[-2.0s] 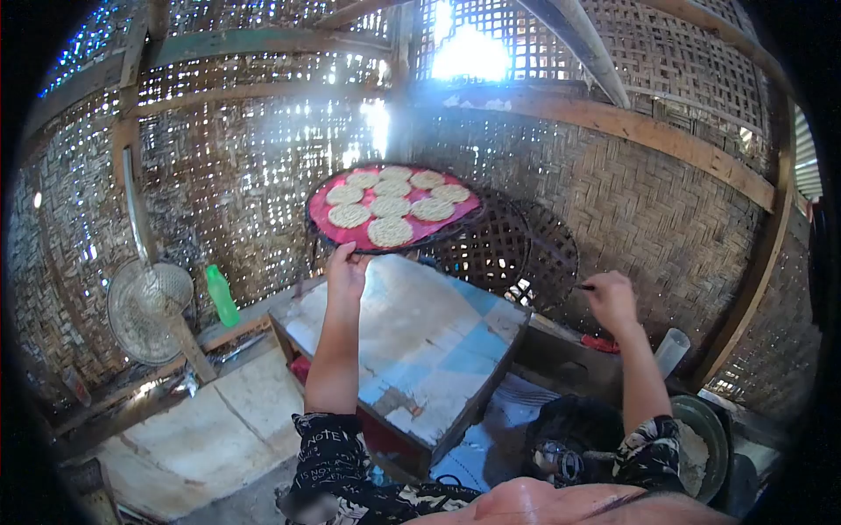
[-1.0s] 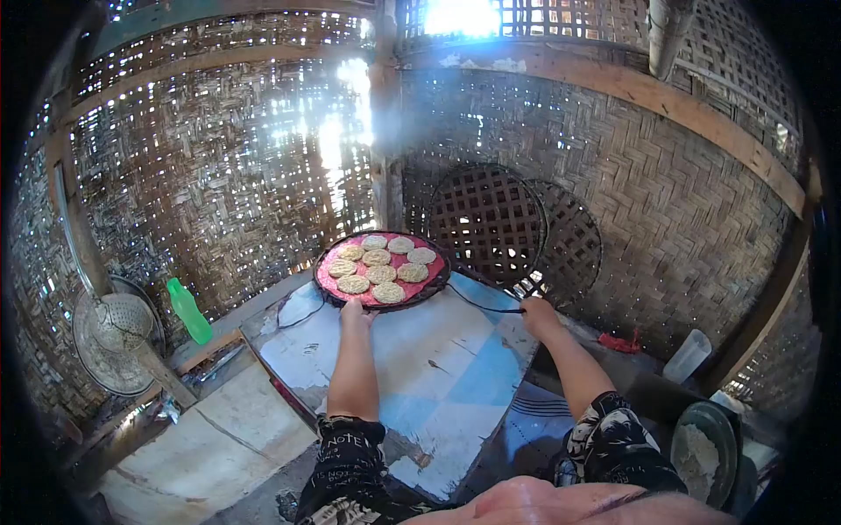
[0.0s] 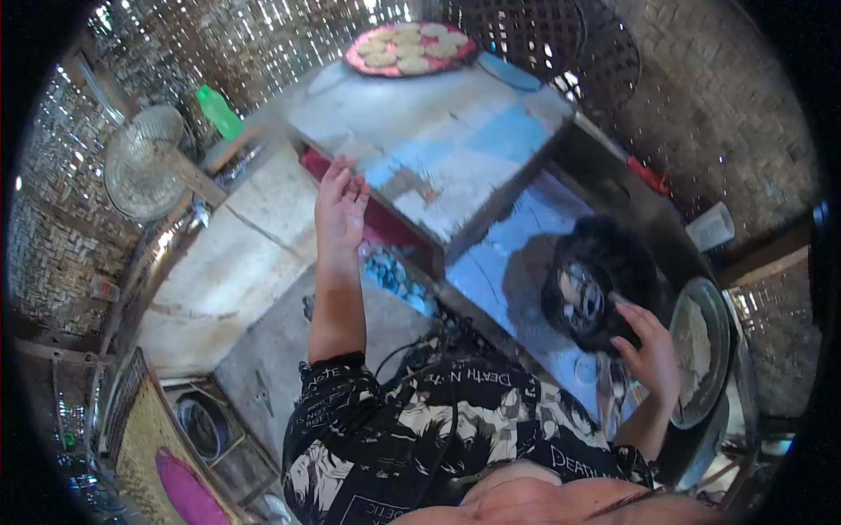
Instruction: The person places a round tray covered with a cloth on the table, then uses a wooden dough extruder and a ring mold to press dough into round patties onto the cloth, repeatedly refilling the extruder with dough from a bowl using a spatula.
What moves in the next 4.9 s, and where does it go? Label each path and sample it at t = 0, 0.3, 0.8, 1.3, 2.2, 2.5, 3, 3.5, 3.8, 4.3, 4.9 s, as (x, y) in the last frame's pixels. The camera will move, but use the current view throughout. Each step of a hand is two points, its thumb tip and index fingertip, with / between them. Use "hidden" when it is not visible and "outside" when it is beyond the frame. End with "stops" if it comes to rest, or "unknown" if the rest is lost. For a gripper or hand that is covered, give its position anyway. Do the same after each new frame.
dark round lattice tray: hidden (468, 329) (468, 329) (473, 320) (443, 409) (510, 352) (611, 307) stops
round pink-purple cloth: (374, 217) (374, 217) (374, 217) (374, 217) (374, 217) (374, 217) (374, 217) (374, 217) (366, 212) (363, 208) (258, 286)
left hand: (342, 173)/(340, 156) (385, 317)/(382, 302) (356, 380)/(355, 370) (330, 398)/(331, 392) (315, 396)/(316, 384) (309, 378)/(312, 365) (396, 306)/(396, 293) (416, 258)/(412, 243) (412, 244)/(410, 228) (344, 224)/(350, 219) (194, 227)/(193, 219)
right hand: (618, 344)/(624, 308) (550, 411)/(547, 388) (481, 390)/(480, 383) (530, 357)/(523, 353) (500, 438)/(505, 426) (556, 432)/(569, 415) (629, 385)/(628, 378) (604, 422)/(596, 418) (566, 411)/(562, 412) (528, 393)/(532, 386) (517, 383)/(509, 358)

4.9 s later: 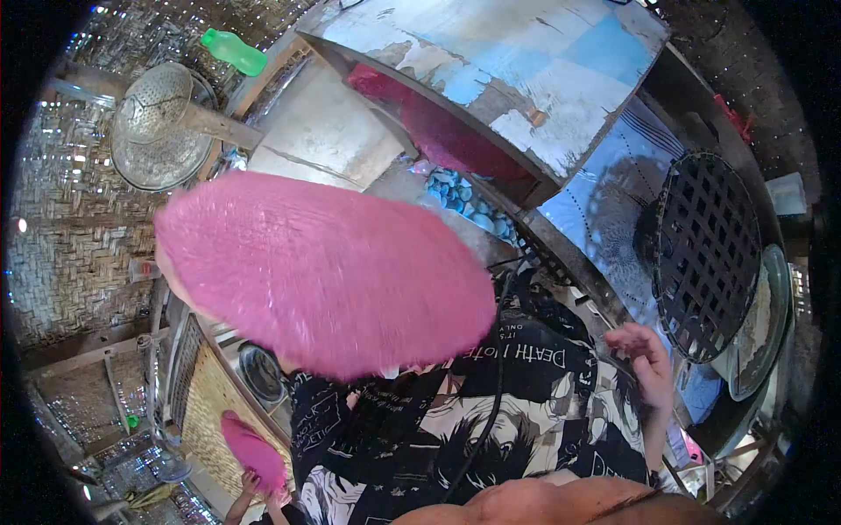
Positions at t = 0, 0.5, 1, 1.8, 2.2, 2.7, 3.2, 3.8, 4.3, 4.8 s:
round pink-purple cloth: (328, 273) (726, 220) (801, 313) (724, 282) (724, 280) (728, 285) (702, 258) stops
white ring mold: hidden hidden hidden hidden hidden hidden hidden (713, 388) (711, 337) (708, 334)
right hand: (636, 361)/(625, 325) (716, 403)/(638, 312) (798, 359)/(799, 322) (740, 326)/(757, 312) (744, 332)/(761, 317) (749, 357)/(760, 351) (650, 343)/(657, 334) (707, 414)/(711, 412) (702, 372)/(706, 367) (701, 367)/(705, 361)

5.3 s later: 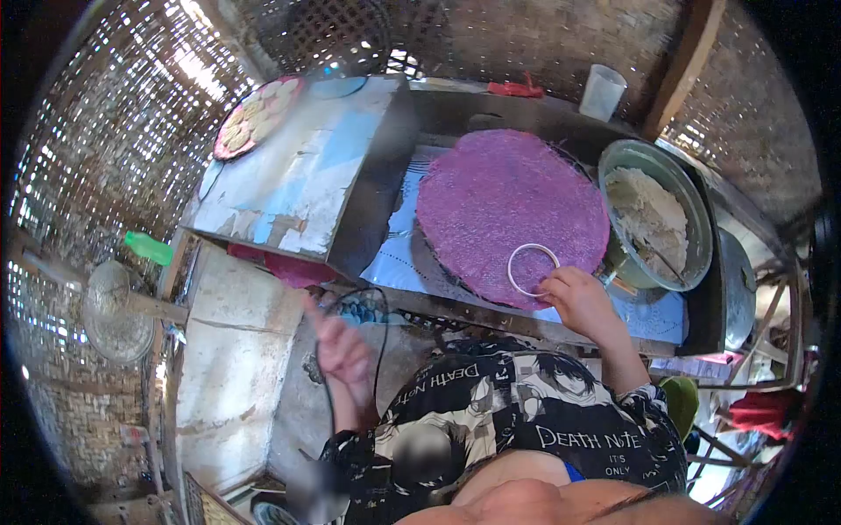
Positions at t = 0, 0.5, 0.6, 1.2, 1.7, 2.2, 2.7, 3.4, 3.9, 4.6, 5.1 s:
left hand: (327, 356)/(320, 298) outside outside (388, 368)/(388, 375) (394, 317)/(384, 322) (410, 299)/(410, 313) (350, 393)/(349, 379) (327, 352)/(333, 331) (386, 340)/(387, 329) (476, 306)/(479, 333) (465, 308)/(465, 299)
right hand: (552, 299)/(548, 288) (547, 295)/(542, 283) (548, 294)/(543, 282) (543, 301)/(542, 291) (553, 291)/(549, 280) (559, 283)/(556, 274) (572, 286)/(572, 276) (464, 341)/(440, 324) (427, 375)/(415, 373) (625, 296)/(624, 281) (594, 318)/(618, 284)

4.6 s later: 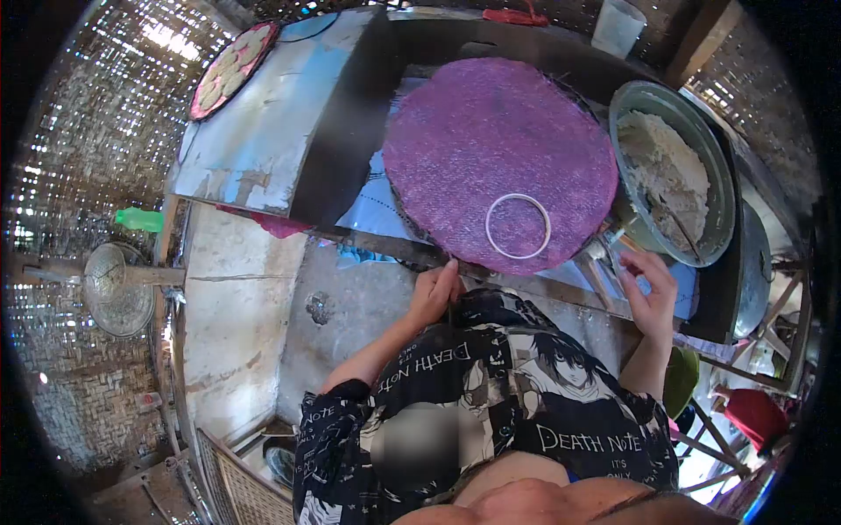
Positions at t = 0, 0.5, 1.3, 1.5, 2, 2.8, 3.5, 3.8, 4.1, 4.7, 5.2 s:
wooden extruder barrel with handles: (602, 269) (595, 259) (664, 259) (665, 227) (538, 201) (511, 194) (518, 204) (510, 197) (518, 205) (488, 165) (345, 204)
wooden extruder plunger with white piston: (591, 277) (585, 266) (690, 273) (712, 244) (577, 169) (524, 169) (539, 194) (526, 181) (539, 195) (507, 147) (322, 201)
left hand: (449, 264)/(454, 294) (433, 268)/(435, 256) (541, 141)/(567, 123) (561, 138)/(569, 108) (412, 53)/(475, 58) (377, 88)/(425, 81) (399, 110)/(445, 113) (378, 101)/(425, 102) (402, 109)/(450, 110) (517, 175)/(511, 142) (367, 184)/(346, 177)
right hand: (626, 274)/(627, 255) (594, 280)/(624, 246) (693, 359)/(683, 311) (714, 340)/(678, 286) (633, 192)/(580, 225) (570, 185)/(566, 228) (584, 213)/(592, 245) (566, 204)/(579, 223) (580, 219)/(589, 241) (562, 197)/(546, 153) (539, 198)/(549, 195)

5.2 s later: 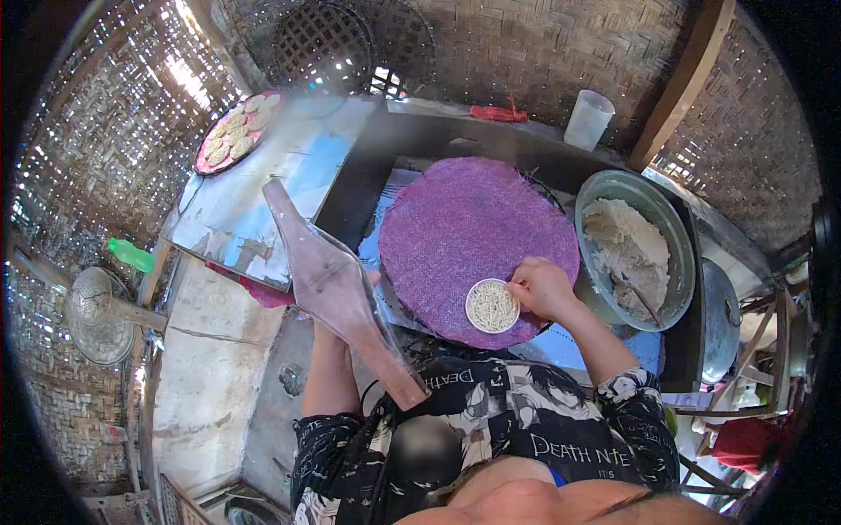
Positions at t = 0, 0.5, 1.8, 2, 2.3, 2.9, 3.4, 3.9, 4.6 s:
white ring mold: (493, 306) (441, 280) (457, 286) stops
wooden extruder barrel with handles: (348, 289) (321, 299) (603, 285) (662, 281) (685, 225) (670, 241) (630, 251) (637, 261) (629, 251)
wooden extruder plunger with white piston: (328, 283) (299, 293) (714, 353) (745, 292) (728, 257) (682, 261) (653, 285) (620, 305) (605, 310)
wooden spatula: (639, 297) (639, 297) (639, 297) (639, 297) (639, 297) (646, 248) (629, 268) (676, 263) (709, 254)
left hand: (371, 275)/(352, 266) (337, 279)/(319, 262) (583, 300)/(589, 277) (676, 302)/(688, 259) (703, 239)/(699, 230) (679, 254)/(661, 226) (646, 267)/(629, 236) (639, 269)/(631, 247) (635, 261)/(618, 247)
right hand: (511, 289)/(519, 286) (461, 260)/(469, 258) (761, 326)/(779, 306) (774, 328)/(777, 331) (696, 281)/(696, 260) (669, 267)/(662, 255) (651, 278)/(641, 270) (712, 280)/(698, 275) (710, 269)/(709, 255)

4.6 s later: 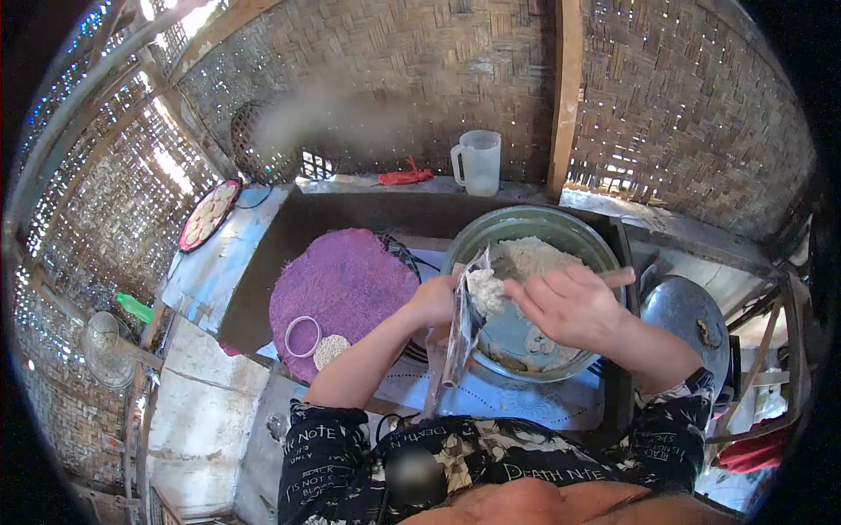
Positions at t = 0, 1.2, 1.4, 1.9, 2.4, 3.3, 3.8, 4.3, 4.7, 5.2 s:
wooden extruder barrel with handles: (470, 297) (466, 274) (471, 279) (466, 273) (456, 247) (460, 254) (374, 256) (303, 375) (295, 363) (251, 355)
wooden extruder plunger with white piston: (439, 361) (461, 341) (463, 346) (460, 343) (475, 313) (481, 321) (451, 321) (419, 362) (321, 353) (239, 358)
wooden spatula: (559, 282) (560, 266) (562, 265) (557, 256) (537, 253) (542, 256) (550, 284) (537, 308) (527, 326) (527, 326)
left hand: (472, 307)/(462, 294) (478, 302)/(485, 274) (485, 307)/(484, 283) (479, 293)/(476, 278) (470, 276)/(466, 248) (478, 272)/(477, 241) (407, 271)/(409, 259) (331, 375)/(326, 329) (312, 371)/(303, 345) (269, 363)/(258, 344)
right hand: (541, 305)/(519, 287) (598, 280)/(599, 257) (598, 277)/(598, 255) (595, 267)/(595, 247) (564, 284)/(575, 271) (565, 290)/(574, 277) (564, 311)/(575, 287) (460, 345)/(387, 358) (313, 383)/(322, 296) (259, 410)/(227, 342)

